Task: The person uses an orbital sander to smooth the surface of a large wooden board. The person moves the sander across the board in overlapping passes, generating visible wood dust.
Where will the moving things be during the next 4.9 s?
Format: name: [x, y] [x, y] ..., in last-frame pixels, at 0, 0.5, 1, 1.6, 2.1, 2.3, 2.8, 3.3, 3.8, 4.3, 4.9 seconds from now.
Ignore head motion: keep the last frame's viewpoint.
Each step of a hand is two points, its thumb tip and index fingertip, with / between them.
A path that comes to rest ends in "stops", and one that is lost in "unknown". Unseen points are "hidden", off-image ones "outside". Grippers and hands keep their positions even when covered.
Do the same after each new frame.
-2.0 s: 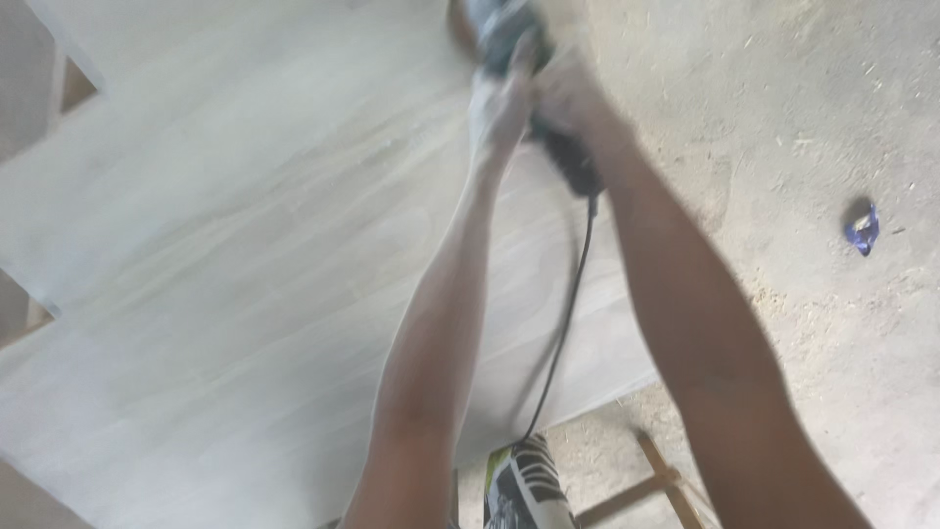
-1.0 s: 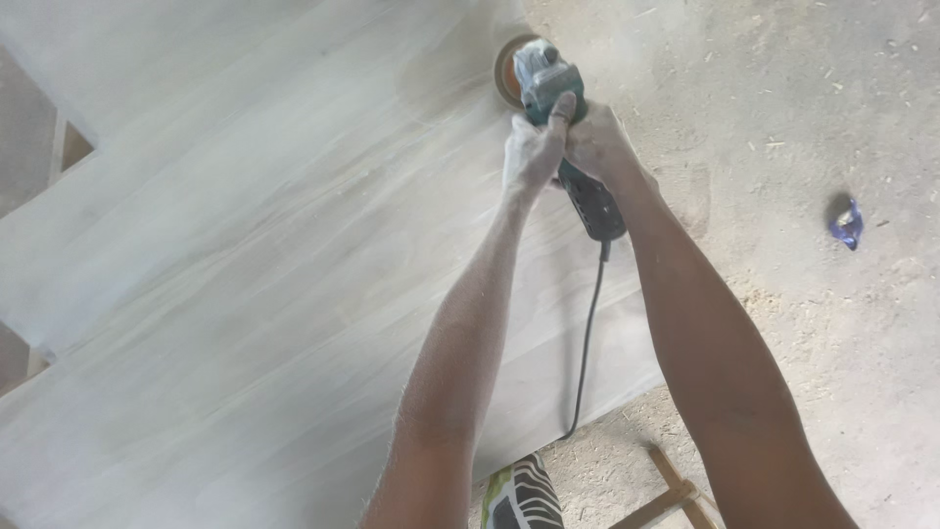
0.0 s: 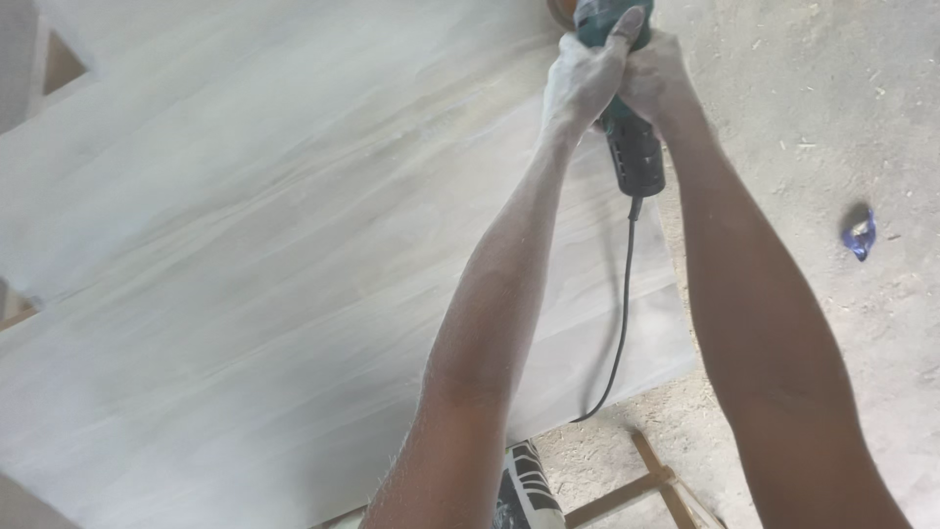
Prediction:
teal corded disc sander: [620, 76] [467, 168] [625, 73] [297, 211] [87, 279] [149, 246] [291, 196] [65, 259] [10, 167] [195, 138] [111, 223]
left hand: [641, 5]/[587, 47] [456, 156]/[452, 140] [639, 25]/[592, 56] [271, 189]/[297, 194] [41, 274]/[105, 255] [107, 230]/[161, 222] [262, 170]/[289, 182] [8, 248]/[87, 237] outside/[21, 149] [123, 112]/[194, 121] [57, 209]/[119, 203]
right hand: [597, 44]/[601, 57] [450, 188]/[477, 158] [592, 73]/[603, 60] [257, 222]/[281, 203] [42, 314]/[91, 286] [99, 272]/[134, 253] [256, 199]/[274, 190] [16, 287]/[48, 254] outside [161, 151]/[188, 138] [67, 232]/[107, 226]

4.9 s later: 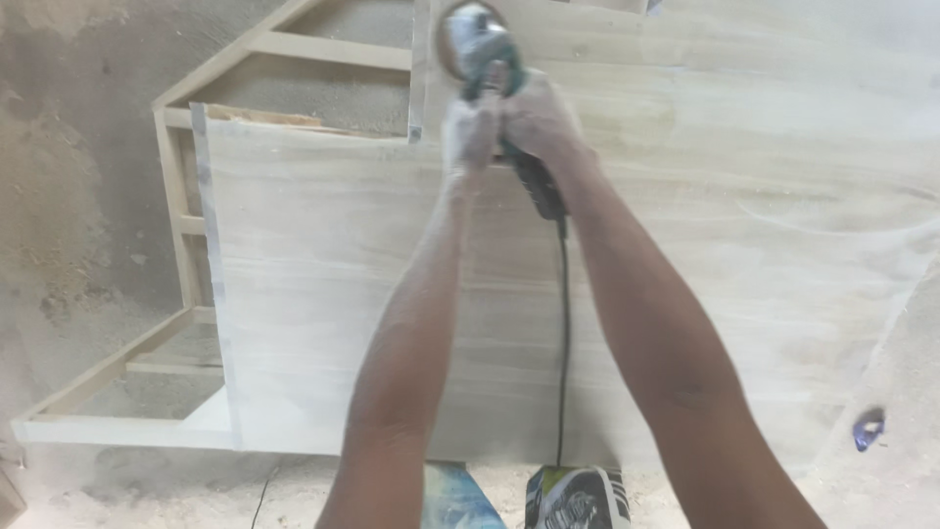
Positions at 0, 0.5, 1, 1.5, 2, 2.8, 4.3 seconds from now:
teal corded disc sander: [505, 106] [559, 139] [668, 127] [474, 82] [698, 106] [667, 154] [787, 229]
left hand: [496, 72]/[499, 90] [555, 112]/[539, 122] [694, 85]/[645, 104] [468, 53]/[471, 68] [727, 65]/[667, 82] [680, 131]/[638, 138] [814, 212]/[759, 206]
right hand: [485, 93]/[495, 105] [539, 140]/[557, 131] [649, 110]/[652, 107] [464, 73]/[480, 87] [681, 90]/[684, 96] [636, 153]/[646, 139] [781, 229]/[793, 216]

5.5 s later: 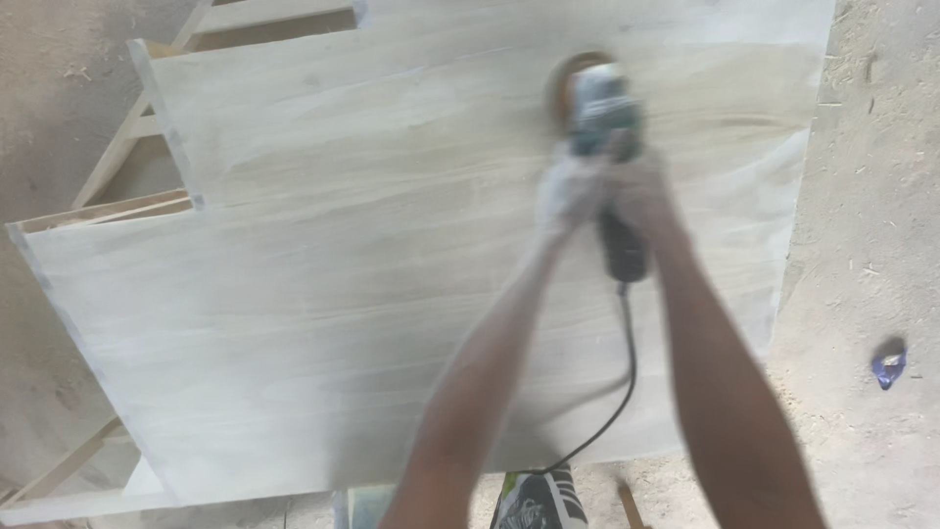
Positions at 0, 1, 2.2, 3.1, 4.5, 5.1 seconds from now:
teal corded disc sander: [611, 165] [619, 178] [802, 165] [529, 147] [367, 188] [724, 121]
left hand: [614, 139]/[589, 157] [621, 169]/[598, 178] [849, 135]/[771, 145] [512, 140]/[510, 130] [259, 344]/[215, 351] [362, 164]/[317, 135]
right hand: [595, 145]/[599, 152] [612, 192]/[632, 177] [790, 145]/[783, 150] [511, 165]/[544, 146] [349, 204]/[378, 136] [683, 124]/[724, 84]

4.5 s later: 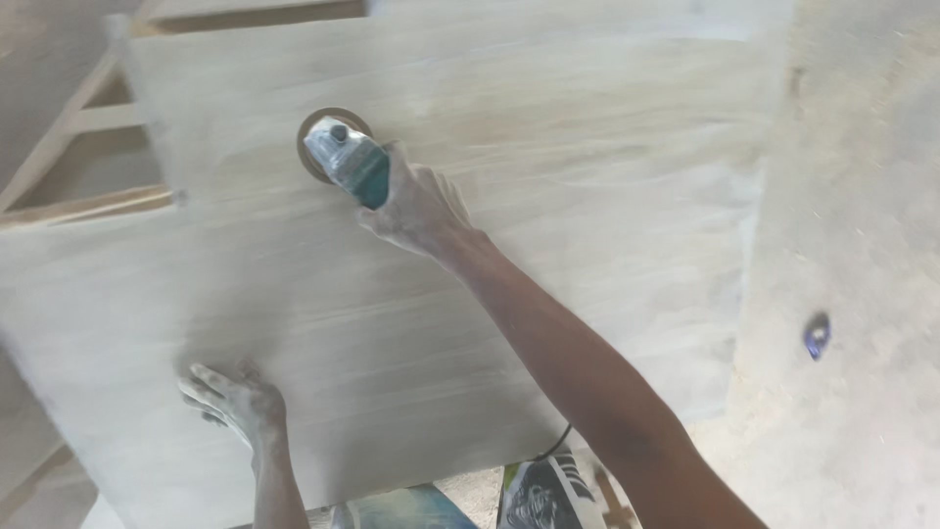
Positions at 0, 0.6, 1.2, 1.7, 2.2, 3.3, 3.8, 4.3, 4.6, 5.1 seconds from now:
teal corded disc sander: [385, 188] [701, 140] [513, 147] [664, 181] [605, 83] [734, 97] [791, 39] [762, 89] [519, 88] [314, 145]
left hand: [245, 354]/[193, 363] [369, 167]/[325, 136] [377, 166]/[345, 130] [371, 165]/[341, 130] [389, 171]/[356, 135] [381, 171]/[341, 144] [384, 165]/[346, 137] [394, 169]/[356, 140] [382, 162]/[346, 129] [262, 281]/[218, 258]
right hand: [367, 203]/[396, 138] [668, 141]/[699, 109] [492, 169]/[525, 128] [629, 178]/[667, 158] [578, 74]/[594, 62] [701, 96]/[729, 66] [768, 22]/[781, 8] [737, 72]/[761, 60] [483, 82]/[492, 52] [302, 168]/[330, 122]

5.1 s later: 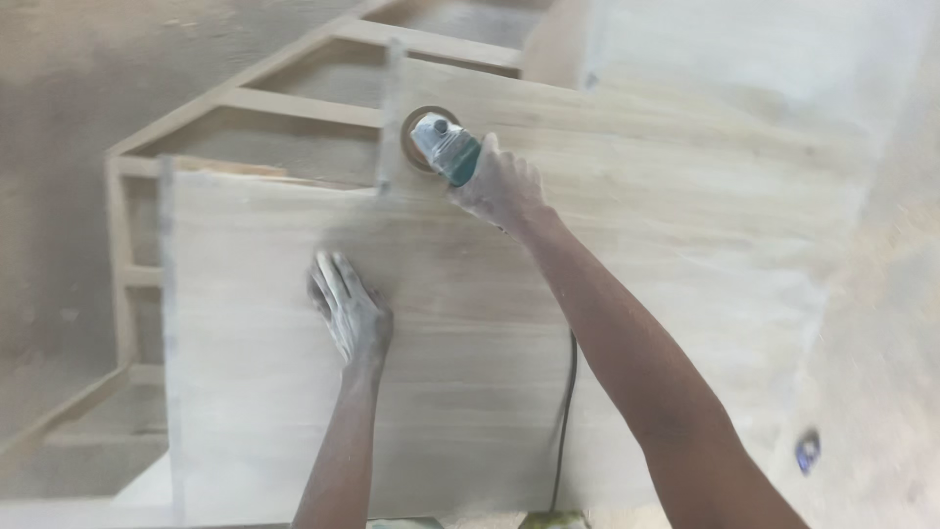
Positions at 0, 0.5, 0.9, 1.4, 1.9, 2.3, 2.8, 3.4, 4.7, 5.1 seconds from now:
teal corded disc sander: [473, 170] [759, 161] [811, 76] [661, 31] [666, 116] [689, 30] [821, 58] [723, 22] [669, 89] [683, 81]
left hand: [374, 281]/[341, 251] [454, 117]/[411, 92] [449, 138]/[410, 107] [451, 138]/[414, 107] [457, 136]/[422, 105] [460, 142]/[423, 110] [459, 136]/[419, 107] [459, 134]/[422, 104] [459, 130]/[422, 95] [460, 127]/[423, 94]
right hand: [458, 188]/[490, 154] [730, 138]/[746, 128] [783, 64]/[792, 51] [634, 37]/[650, 14] [644, 133]/[669, 89] [663, 37]/outside [784, 58]/[795, 40] [689, 15]/outside [644, 101]/[669, 54] [667, 77]/[689, 49]

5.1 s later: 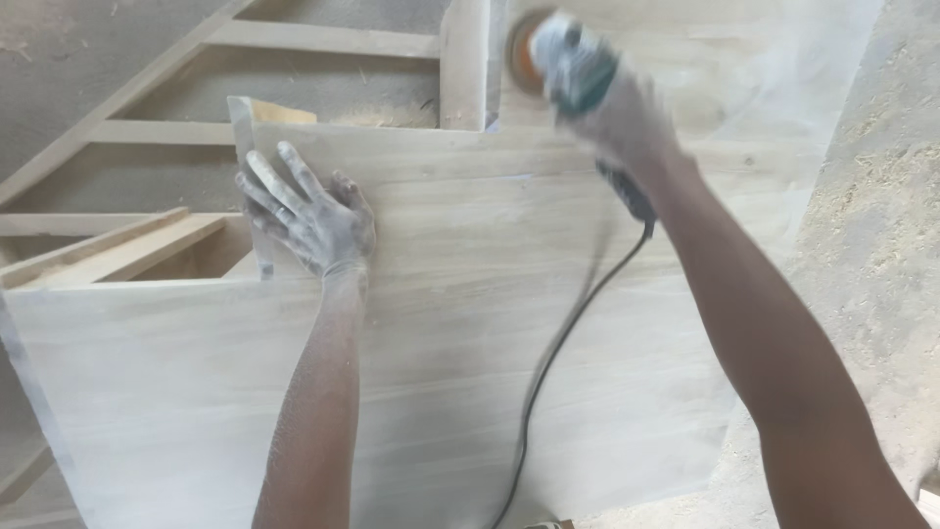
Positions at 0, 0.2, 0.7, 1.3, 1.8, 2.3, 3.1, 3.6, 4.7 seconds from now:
teal corded disc sander: [593, 109] [639, 135] [644, 167] [759, 208] [804, 238] [786, 264] [680, 243] [791, 211] [835, 197]
left hand: [340, 172]/[282, 141] [338, 172]/[282, 141] [341, 172]/[285, 141] [508, 167]/[475, 122] [504, 176]/[469, 133] [508, 176]/[475, 131] [512, 177]/[475, 138] [507, 179]/[473, 137] [502, 174]/[473, 135]
right hand: [573, 106]/[599, 68] [599, 139]/[634, 106] [608, 173]/[650, 139] [732, 208]/[761, 189] [778, 227]/[806, 202] [766, 244]/[800, 219] [659, 256]/[692, 235] [774, 188]/[793, 176] [822, 171]/[833, 159]

